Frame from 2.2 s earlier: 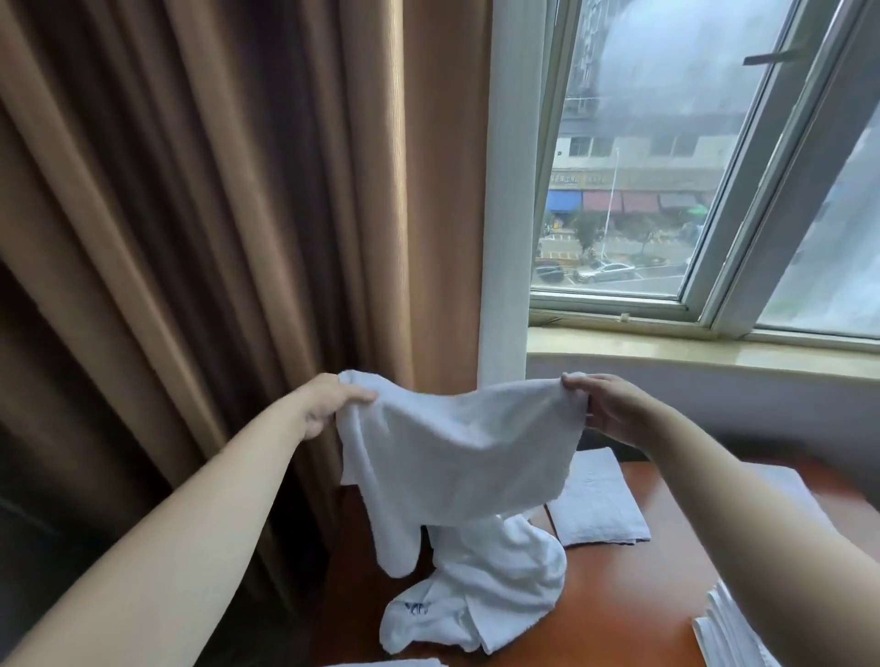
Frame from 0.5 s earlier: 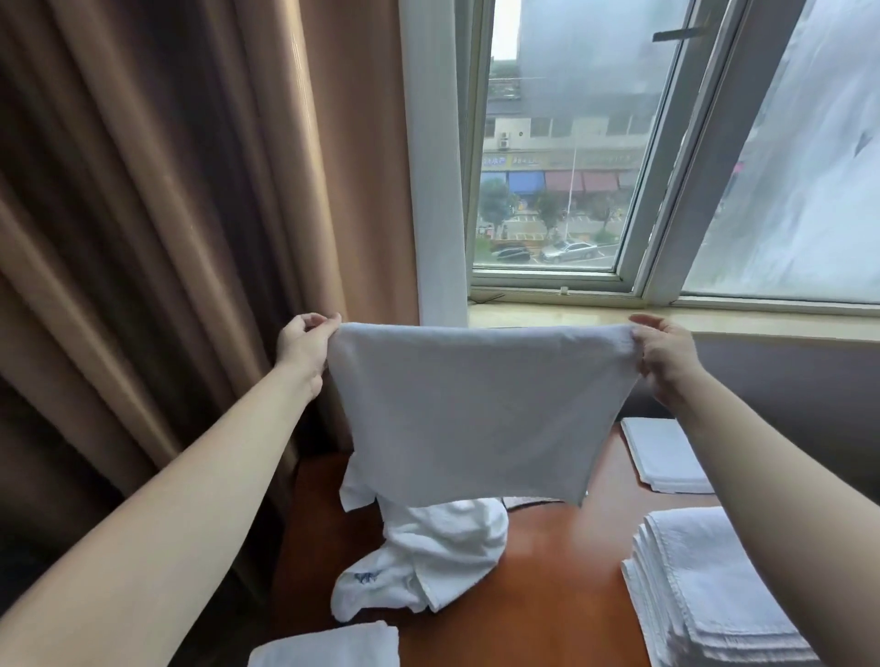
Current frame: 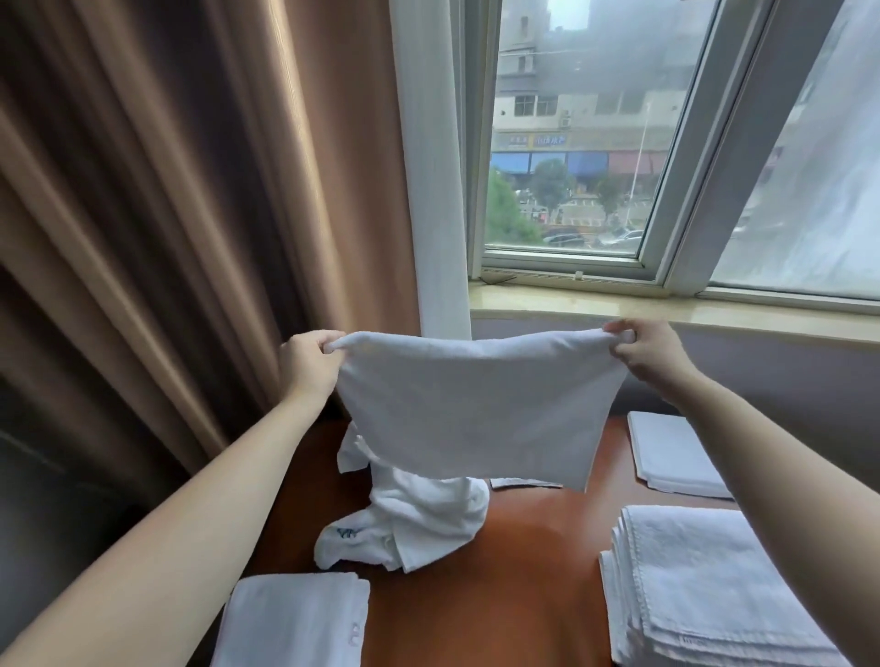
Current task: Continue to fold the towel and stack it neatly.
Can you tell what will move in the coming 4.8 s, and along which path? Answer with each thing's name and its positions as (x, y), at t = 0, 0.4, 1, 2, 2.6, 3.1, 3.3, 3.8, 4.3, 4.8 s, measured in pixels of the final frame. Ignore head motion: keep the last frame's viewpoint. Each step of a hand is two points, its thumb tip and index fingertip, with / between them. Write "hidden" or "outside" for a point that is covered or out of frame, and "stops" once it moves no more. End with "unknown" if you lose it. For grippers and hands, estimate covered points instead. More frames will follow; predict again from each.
white towel with purple flower logo: (477, 408) (478, 450) (485, 623) (477, 603) (481, 609) (480, 604) (479, 601) (480, 603) (478, 560) (477, 606)
left hand: (345, 347)/(344, 337) (324, 417)/(313, 417) (352, 511)/(345, 514) (420, 666)/(430, 642) outside (431, 657)/outside (408, 647)/(416, 642) (393, 528)/(395, 525) (375, 443)/(383, 443) outside
right hand: (624, 350)/(605, 334) (636, 399)/(629, 411) (603, 489)/(609, 505) outside/(543, 651) outside (556, 664)/outside (546, 659)/(546, 643) (561, 547)/(561, 546) (559, 444)/(562, 440) outside

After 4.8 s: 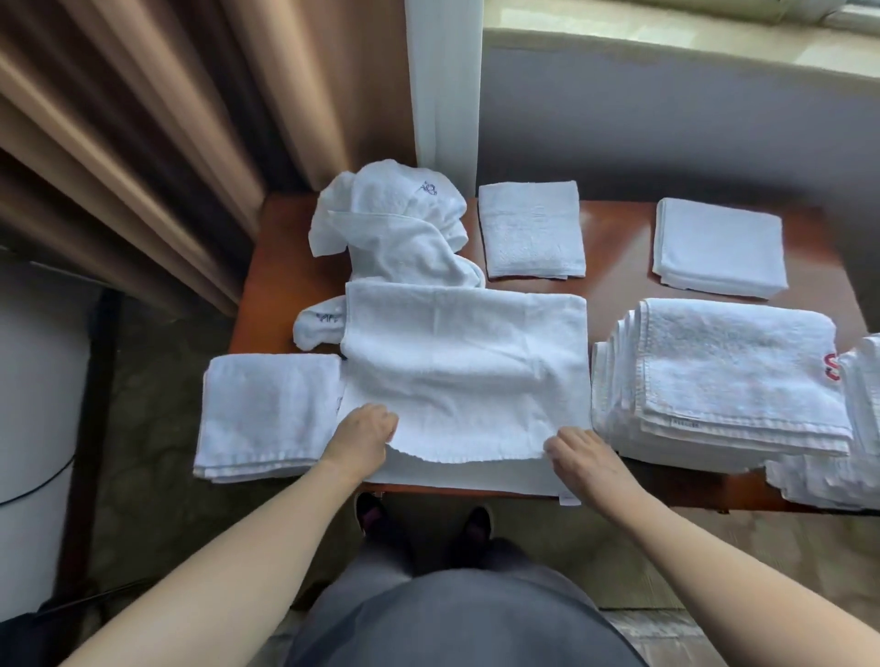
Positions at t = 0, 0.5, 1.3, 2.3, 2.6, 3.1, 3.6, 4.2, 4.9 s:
white towel with purple flower logo: (465, 385) (468, 387) (467, 373) (486, 270) (491, 375) (476, 414) (468, 385) (494, 399) (494, 391)
left hand: (367, 436)/(384, 436) (369, 468)/(382, 446) (362, 440)/(373, 437) (283, 226)/(304, 231) (298, 305)/(321, 311) (345, 318)/(357, 328) (385, 283)/(395, 264) (550, 308)/(566, 301) (580, 304)/(575, 300)
right hand: (572, 469)/(562, 461) (557, 510)/(549, 482) (580, 439)/(579, 433) (664, 204)/(680, 219) (647, 292)/(657, 299) (580, 313)/(579, 317) (543, 327)/(552, 303) (571, 492)/(584, 482) (584, 469)/(596, 478)

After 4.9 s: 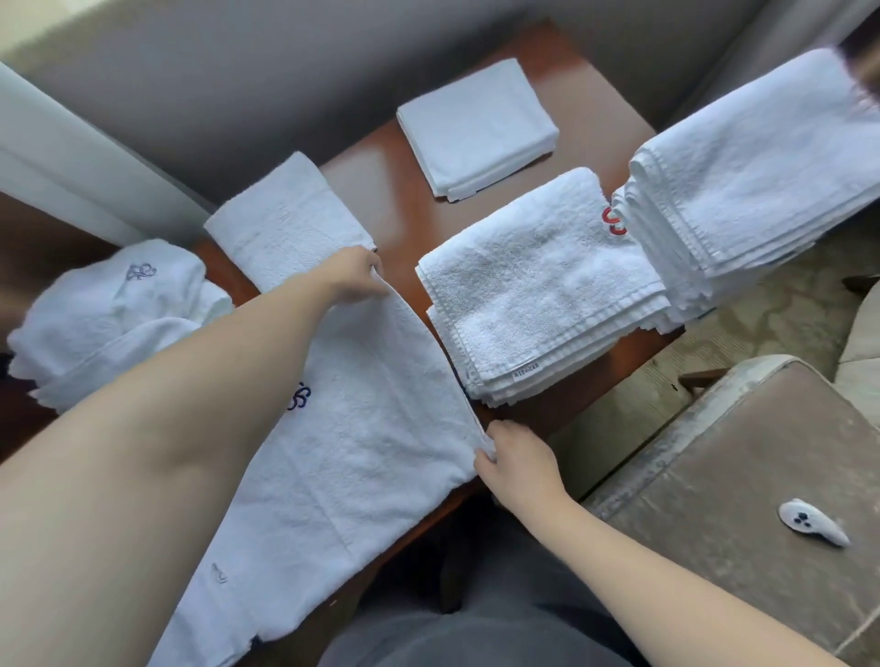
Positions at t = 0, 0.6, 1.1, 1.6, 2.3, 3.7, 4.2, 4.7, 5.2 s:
white towel with purple flower logo: (351, 447) (349, 424) (308, 483) (326, 479) (342, 460) (298, 512) (345, 478) (349, 473) (344, 468)
left hand: (379, 290)/(372, 289) (343, 226)/(341, 219) (228, 341)/(240, 338) (189, 487)/(188, 441) (306, 479)/(291, 503) (187, 534)/(187, 538) (301, 516)/(285, 513) (322, 508)/(280, 515) (308, 501)/(293, 490)
right hand: (482, 449)/(496, 451) (499, 448)/(526, 457) (428, 565)/(443, 563) (360, 629)/(359, 576) (365, 414)/(379, 413) (318, 431)/(323, 416) (386, 454)/(405, 439) (383, 452)/(398, 431) (372, 439)/(375, 431)

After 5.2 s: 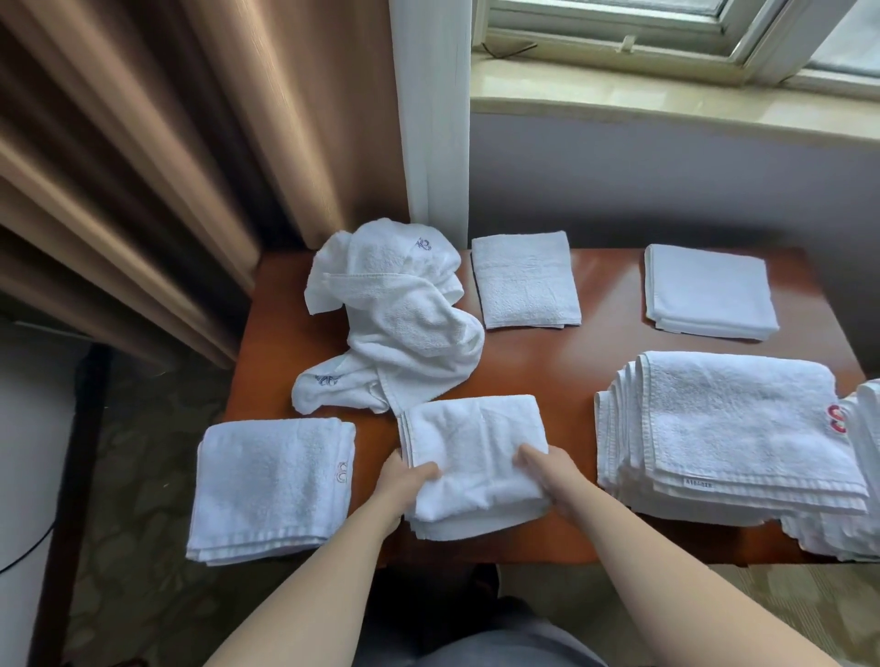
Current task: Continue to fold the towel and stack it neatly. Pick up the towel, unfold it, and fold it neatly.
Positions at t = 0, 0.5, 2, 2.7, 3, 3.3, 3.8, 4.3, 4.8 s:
white towel with purple flower logo: (474, 463) (403, 433) (268, 472) stops
white towel with purple flower logo: (406, 341) (406, 341) (406, 341) (401, 346) (397, 349) (431, 348) (455, 377) (442, 323) (425, 309)
left hand: (439, 468)/(423, 452) (342, 436)/(331, 394) (254, 430)/(241, 424) (349, 368)/(341, 350) (348, 352)/(343, 358) (355, 336)/(353, 342) (429, 373)/(406, 370) (400, 245)/(403, 263) (446, 337)/(445, 361)
right hand: (515, 456)/(514, 453) (463, 398)/(444, 408) (308, 442)/(335, 398) (441, 317)/(455, 307) (430, 322)/(447, 325) (490, 304)/(483, 306) (515, 349)/(524, 341) (526, 300)/(522, 301) (485, 311)/(484, 313)

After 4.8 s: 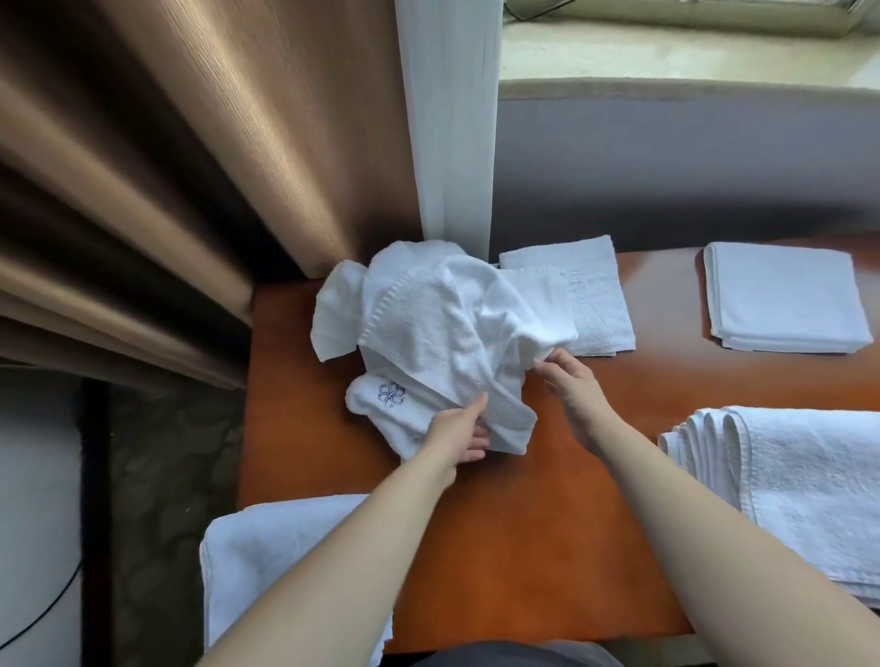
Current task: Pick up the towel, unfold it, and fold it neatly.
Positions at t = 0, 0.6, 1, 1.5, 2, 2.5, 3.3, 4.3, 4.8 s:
white towel with purple flower logo: (454, 351) (456, 362) (418, 403) (398, 434) (431, 421) (459, 384) (525, 343) (527, 370) (580, 478)
left hand: (486, 394)/(485, 418) (404, 364)/(409, 390) (394, 334)/(365, 313) (222, 321)/(236, 336) (255, 311)/(274, 312) (208, 226)/(241, 244) (179, 196)/(196, 198) (256, 302)/(219, 253) (271, 537)/(236, 535)
right hand: (532, 363)/(531, 365) (574, 317)/(564, 342) (489, 314)/(466, 322) (573, 305)/(555, 321) (680, 271)/(641, 281) (689, 258)/(676, 273) (858, 182)/(849, 167) (833, 259)/(830, 225) outside

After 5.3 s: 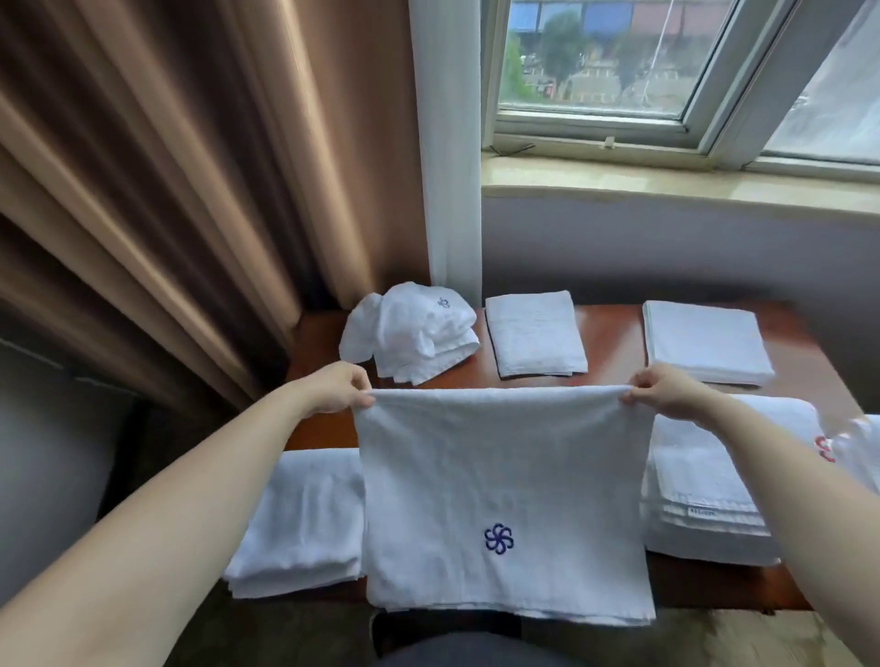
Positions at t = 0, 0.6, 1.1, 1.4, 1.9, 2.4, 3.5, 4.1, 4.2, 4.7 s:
white towel with purple flower logo: (506, 502) (495, 469) (489, 475) (489, 475) (504, 493) (510, 475) (495, 468) (481, 477) stops
left hand: (373, 401)/(366, 403) (380, 373)/(391, 361) (493, 464)/(506, 453) (546, 441)/(554, 434) (579, 389)/(601, 383) (583, 378)/(588, 383) (432, 366)/(443, 378) (443, 469)/(413, 462) (452, 473)/(408, 468) (457, 466)/(442, 467)
right hand: (624, 400)/(643, 410) (585, 395)/(588, 359) (583, 572)/(599, 551) (598, 563)/(613, 568) (607, 554)/(609, 560) (605, 542)/(618, 553) (500, 565)/(503, 554) (526, 477)/(539, 473) (532, 465)/(553, 460) (524, 458)/(529, 461)

